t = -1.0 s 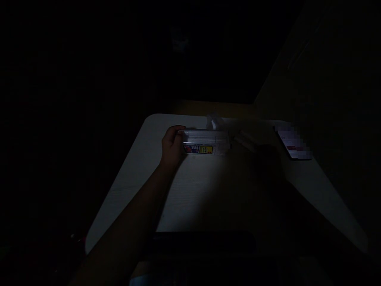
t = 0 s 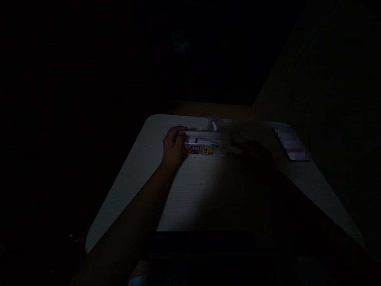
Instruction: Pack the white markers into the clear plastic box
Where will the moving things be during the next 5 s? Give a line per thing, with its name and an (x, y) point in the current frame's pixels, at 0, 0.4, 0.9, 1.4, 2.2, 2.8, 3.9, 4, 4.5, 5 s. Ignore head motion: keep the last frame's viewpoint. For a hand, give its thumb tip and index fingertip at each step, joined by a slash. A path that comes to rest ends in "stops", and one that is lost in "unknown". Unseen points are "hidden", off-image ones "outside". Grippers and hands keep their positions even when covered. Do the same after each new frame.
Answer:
white marker: (218, 144) (210, 142) (209, 142) (245, 149) (250, 152) hidden hidden hidden hidden hidden
white marker: hidden hidden hidden hidden hidden hidden (213, 139) (214, 141) (238, 140) (259, 139)
right hand: (243, 151)/(238, 146) (231, 150)/(226, 146) (230, 150)/(227, 145) (255, 156)/(247, 146) (260, 147)/(259, 147) (231, 137)/(227, 132) (230, 141)/(223, 141) (229, 143)/(223, 143) unknown

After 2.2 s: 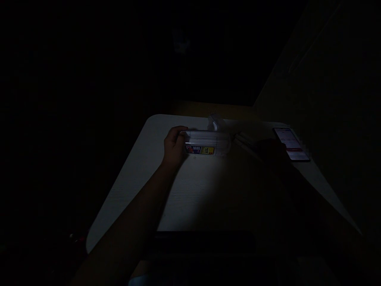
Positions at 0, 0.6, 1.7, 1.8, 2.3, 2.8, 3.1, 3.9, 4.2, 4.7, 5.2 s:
white marker: hidden hidden (214, 140) (214, 141) (239, 140) (259, 139) hidden hidden hidden hidden hidden
white marker: hidden hidden hidden hidden hidden hidden hidden hidden (212, 145) (211, 144) (240, 147)
right hand: (260, 147)/(259, 148) (231, 137)/(228, 132) (230, 141)/(224, 141) (230, 143)/(224, 143) unknown

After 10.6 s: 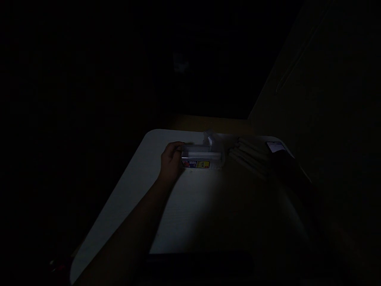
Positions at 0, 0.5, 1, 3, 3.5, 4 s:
white marker: hidden hidden (206, 156) (253, 149) (252, 150) hidden
right hand: (269, 160)/(264, 158) (264, 160)/(261, 159) (224, 163)/(217, 163) (271, 164)/(267, 160) (259, 165)/(257, 159) (241, 169)/(239, 157)

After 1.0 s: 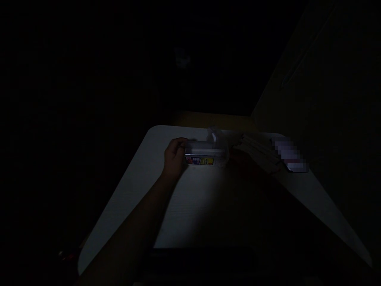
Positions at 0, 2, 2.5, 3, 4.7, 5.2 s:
white marker: (209, 153) (257, 145) (256, 147) hidden hidden hidden
right hand: (228, 159)/(220, 159) (275, 161)/(272, 157) (263, 162)/(261, 156) (245, 165)/(243, 153) unknown

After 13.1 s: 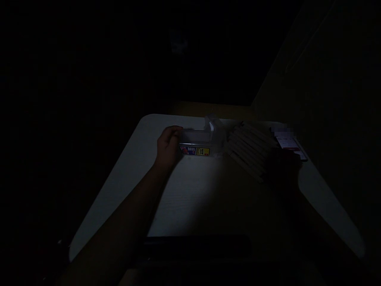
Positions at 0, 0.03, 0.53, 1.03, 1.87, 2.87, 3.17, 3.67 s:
clear plastic box: (201, 143) (201, 143) (201, 143) (201, 142) hidden (203, 140) (202, 142) (205, 125)
right hand: (271, 159)/(274, 153) (271, 159)/(274, 153) (273, 157)/(274, 152) (273, 157)/(274, 151) (272, 159)/(272, 151) (265, 161)/(263, 158) stops

